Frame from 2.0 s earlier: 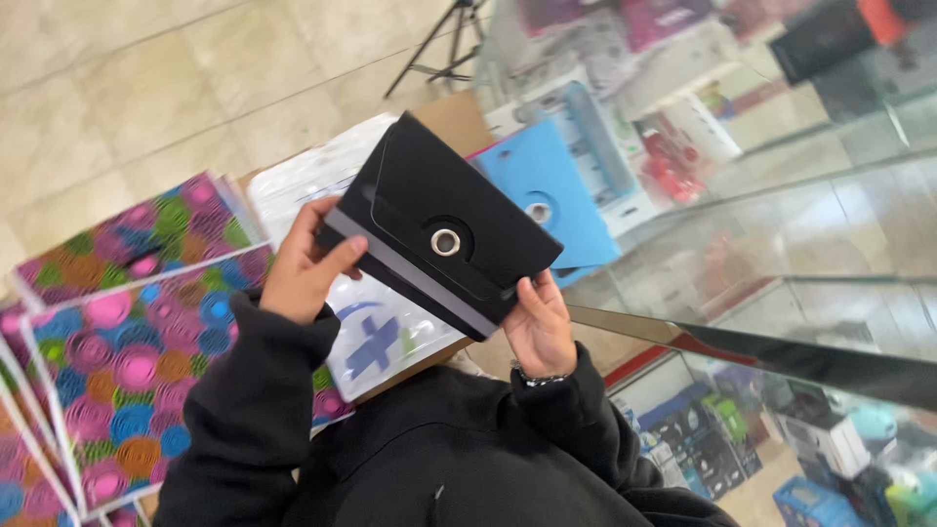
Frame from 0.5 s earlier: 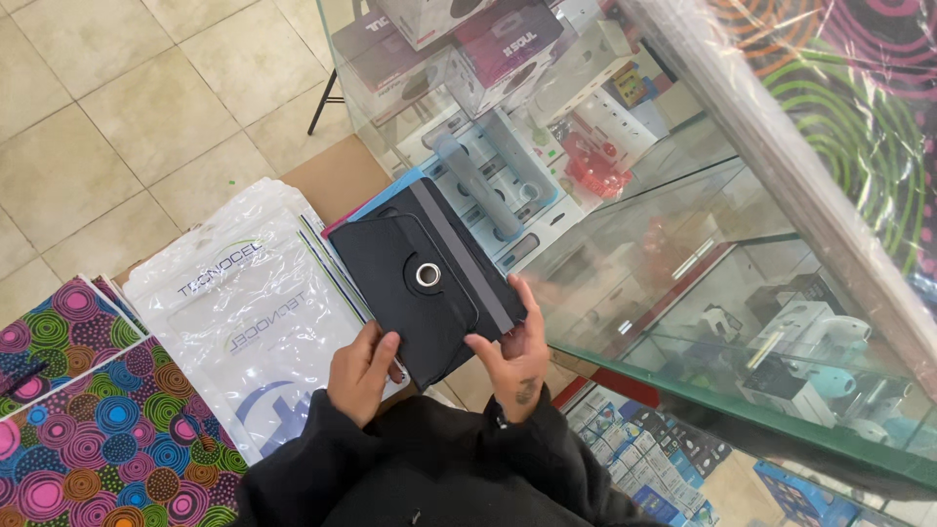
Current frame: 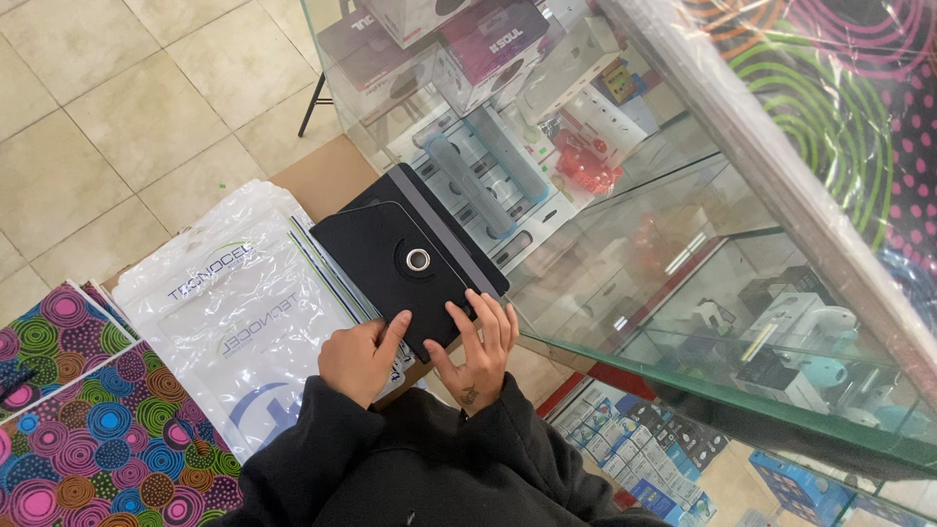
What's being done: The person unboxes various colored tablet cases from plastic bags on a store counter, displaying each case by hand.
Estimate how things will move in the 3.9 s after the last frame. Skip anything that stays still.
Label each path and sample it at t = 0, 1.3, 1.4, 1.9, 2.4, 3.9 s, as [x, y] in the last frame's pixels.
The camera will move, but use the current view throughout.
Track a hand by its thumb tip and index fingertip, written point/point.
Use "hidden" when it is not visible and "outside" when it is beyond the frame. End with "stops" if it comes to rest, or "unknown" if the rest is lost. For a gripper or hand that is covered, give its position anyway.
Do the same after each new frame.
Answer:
black tablet case: [407, 263] [426, 245] stops
colorful circle-patterned plastic bag: [110, 446] [159, 450] [168, 444] [194, 435] [60, 423] [120, 416]
left hand: [404, 315]/[384, 355] [102, 419]/[82, 403] [72, 414]/[50, 394] [56, 428]/[47, 424] outside outside
right hand: [417, 344]/[444, 305] [261, 489]/[234, 467] outside/[199, 512] outside [201, 457]/[229, 427] outside/[210, 482]

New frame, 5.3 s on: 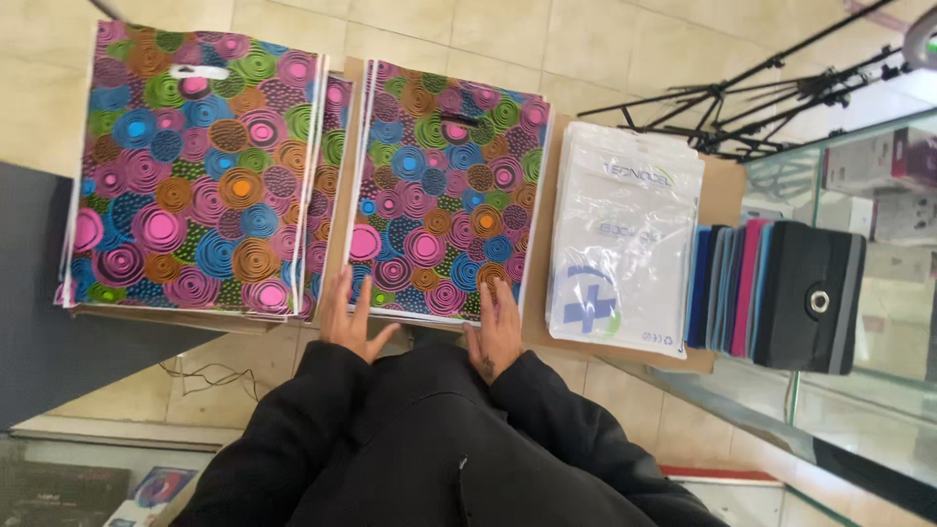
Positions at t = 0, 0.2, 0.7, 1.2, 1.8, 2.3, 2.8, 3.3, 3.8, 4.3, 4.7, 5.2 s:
colorful circle-patterned plastic bag: [444, 193] [455, 121] stops
colorful circle-patterned plastic bag: [198, 173] [198, 173] [206, 171] [251, 182] [202, 137] [369, 242] [473, 177] [422, 208] [423, 242] [348, 231] [336, 225] [336, 216]
white Tecnocel zip pouch: hidden hidden hidden hidden hidden hidden hidden hidden [571, 214] [484, 237] [522, 228] [540, 275]
left hand: [400, 325]/[365, 273] [330, 320]/[318, 307] [150, 182]/[122, 161] [137, 142]/[119, 130] [42, 118]/[36, 110] [192, 228]/[190, 207] [383, 282]/[368, 247] [331, 289]/[301, 243] [327, 244]/[304, 212] [260, 203]/[221, 159] [252, 207]/[218, 164] [254, 196]/[200, 149]
right hand: [467, 318]/[486, 284] [367, 332]/[360, 297] [204, 206]/[244, 166] [280, 192]/[323, 186] [262, 181]/[274, 176] [511, 244]/[528, 245] [486, 280]/[529, 255] [577, 229]/[632, 188] [533, 264]/[535, 259] [479, 251]/[477, 242] [567, 247]/[570, 241] [549, 262]/[549, 249]

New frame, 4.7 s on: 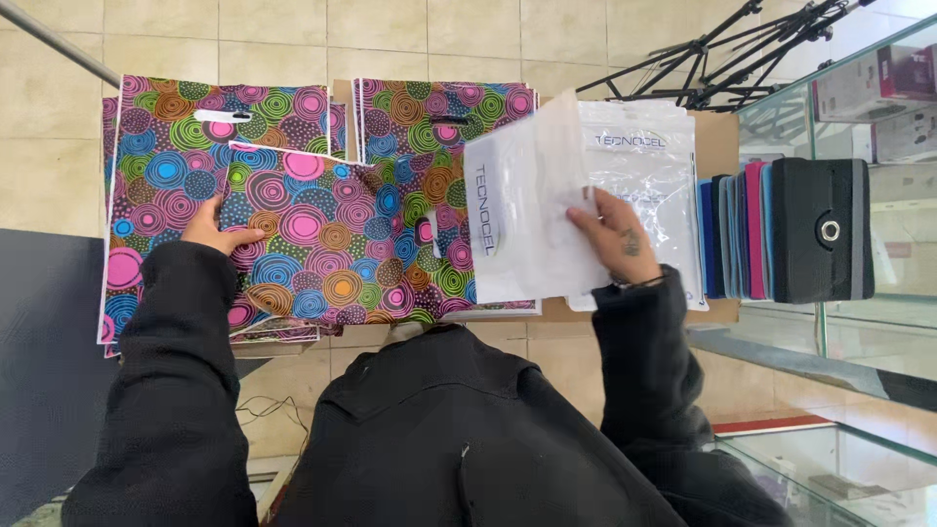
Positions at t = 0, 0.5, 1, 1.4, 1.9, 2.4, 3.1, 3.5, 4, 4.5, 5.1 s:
colorful circle-patterned plastic bag: [348, 237] [347, 227] [288, 230] stops
white Tecnocel zip pouch: [527, 205] [550, 225] [432, 219] [424, 232] [420, 222] [293, 189] [406, 222] [417, 223] stops
dark blue tablet case: hidden hidden hidden hidden hidden [339, 196] [382, 241] [399, 241] stops
left hand: [268, 232]/[229, 197] [268, 220]/[211, 185] [359, 230]/[327, 211] [400, 250]/[380, 223] [486, 268]/[475, 264] [270, 269]/[202, 238] [478, 233]/[469, 231] [504, 251]/[489, 243] [479, 248]/[477, 250] [483, 253]/[475, 267] [479, 248]/[471, 267]
right hand: [573, 215]/[575, 209] [557, 210]/[554, 200] [519, 223]/[521, 208] [505, 246]/[505, 235] [504, 247]/[504, 213] [318, 157]/[333, 137] [491, 214]/[479, 204] [517, 233]/[496, 229] [492, 247]/[489, 246] [490, 254]/[495, 272] [497, 250]/[499, 258]

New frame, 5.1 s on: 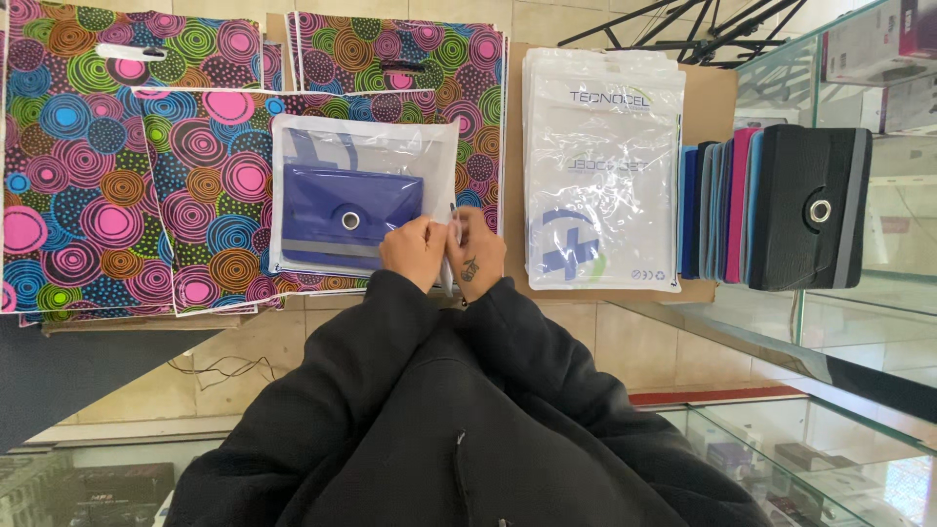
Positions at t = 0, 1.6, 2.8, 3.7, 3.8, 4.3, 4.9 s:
white Tecnocel zip pouch: [365, 201] [379, 220] [260, 145] [568, 180] [574, 178] [586, 179] [609, 168]
dark blue tablet case: [350, 218] [359, 230] [415, 152] [850, 331] [849, 317] [768, 210] [746, 175]
left hand: [437, 225]/[428, 246] [388, 201]/[379, 114] [229, 150]/[224, 159] [491, 170]/[490, 179] [512, 172]/[506, 176] [542, 176]/[511, 157] [703, 113]/[703, 85]
right hand: [456, 228]/[458, 236] [480, 220]/[486, 199] [489, 195]/[475, 164] [832, 408]/[834, 371] [857, 404]/[854, 364] [860, 283]/[847, 239] [773, 264]/[763, 238]

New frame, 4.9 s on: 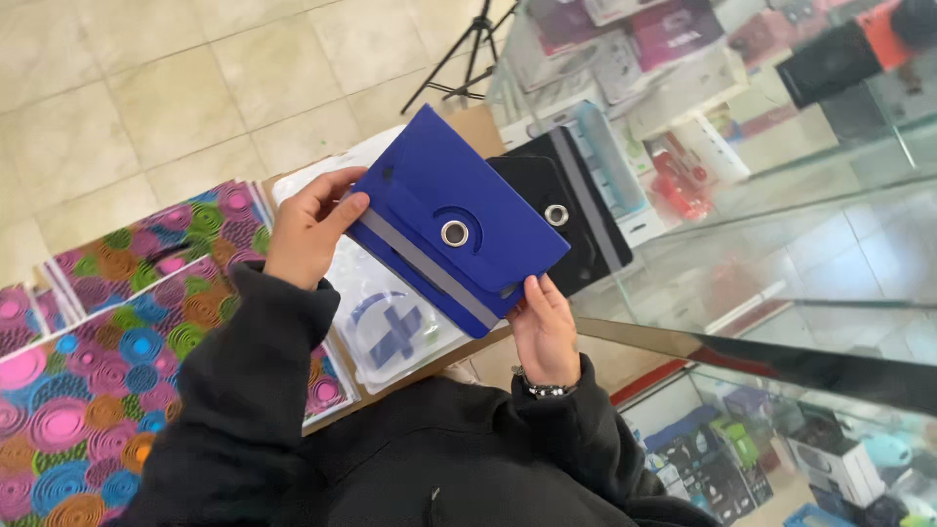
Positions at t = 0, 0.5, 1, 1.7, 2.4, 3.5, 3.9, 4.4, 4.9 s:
colorful circle-patterned plastic bag: [110, 395] [110, 395] [110, 395] [182, 390] [131, 352] [194, 337] [199, 332] [150, 340] [177, 327]
dark blue tablet case: [454, 222] [562, 218] [555, 206] stops
left hand: [369, 200]/[364, 173] [493, 163]/[493, 155] [312, 193]/[307, 183] [93, 335]/[75, 316] [40, 356]/[53, 353] [121, 355]/[112, 337] [128, 343]/[96, 316] [202, 441]/[187, 411] [221, 442]/[185, 409]
right hand: [534, 281]/[523, 257] [593, 278]/[622, 286] [458, 334]/[474, 341] [188, 467]/[189, 456] [268, 292]/[295, 275] [320, 372]/[315, 336] [317, 373]/[312, 347] [197, 435]/[185, 407] [273, 408]/[266, 367]

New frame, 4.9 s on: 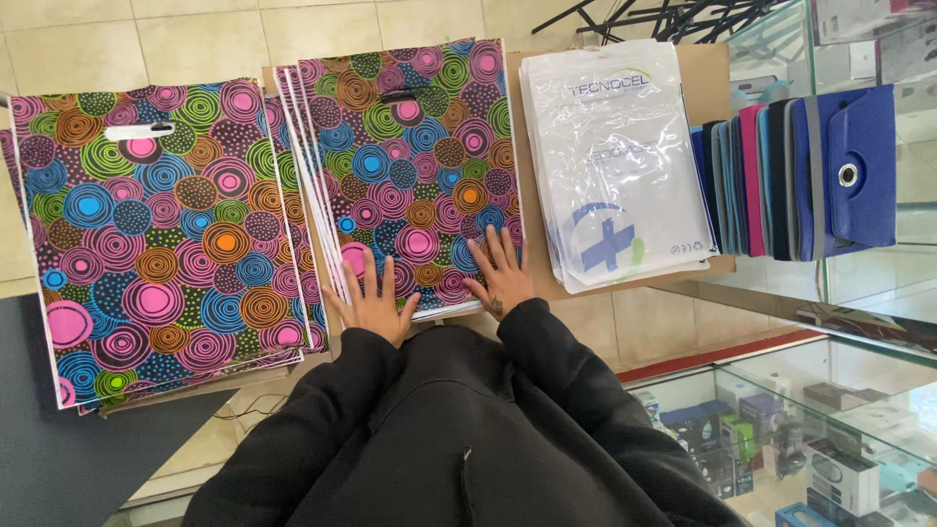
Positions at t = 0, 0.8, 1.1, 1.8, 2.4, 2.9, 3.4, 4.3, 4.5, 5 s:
colorful circle-patterned plastic bag: [414, 179] [418, 180] [396, 172] stops
colorful circle-patterned plastic bag: [154, 242] [154, 242] [154, 242] [176, 223] [199, 186] [332, 272] [414, 164] [381, 181] [361, 187] [334, 208]
white Tecnocel zip pouch: hidden hidden hidden hidden hidden hidden hidden hidden [506, 171] [532, 140]
left hand: [420, 295]/[395, 256] [378, 255]/[326, 223] [304, 271]/[259, 261] [109, 236]/[70, 223] [90, 224]/[81, 215] [203, 289]/[166, 282] [368, 277]/[342, 247] [293, 251]/[272, 234] [281, 244]/[261, 231] [264, 253]/[242, 246]
right hand: [462, 280]/[467, 242] [483, 270]/[504, 229] [432, 310]/[422, 282] [237, 241]/[278, 200] [281, 240]/[299, 204] [451, 258]/[445, 217] [537, 257]/[576, 234] [519, 198]/[511, 183] [506, 196]/[505, 177] [599, 162]/[610, 138]

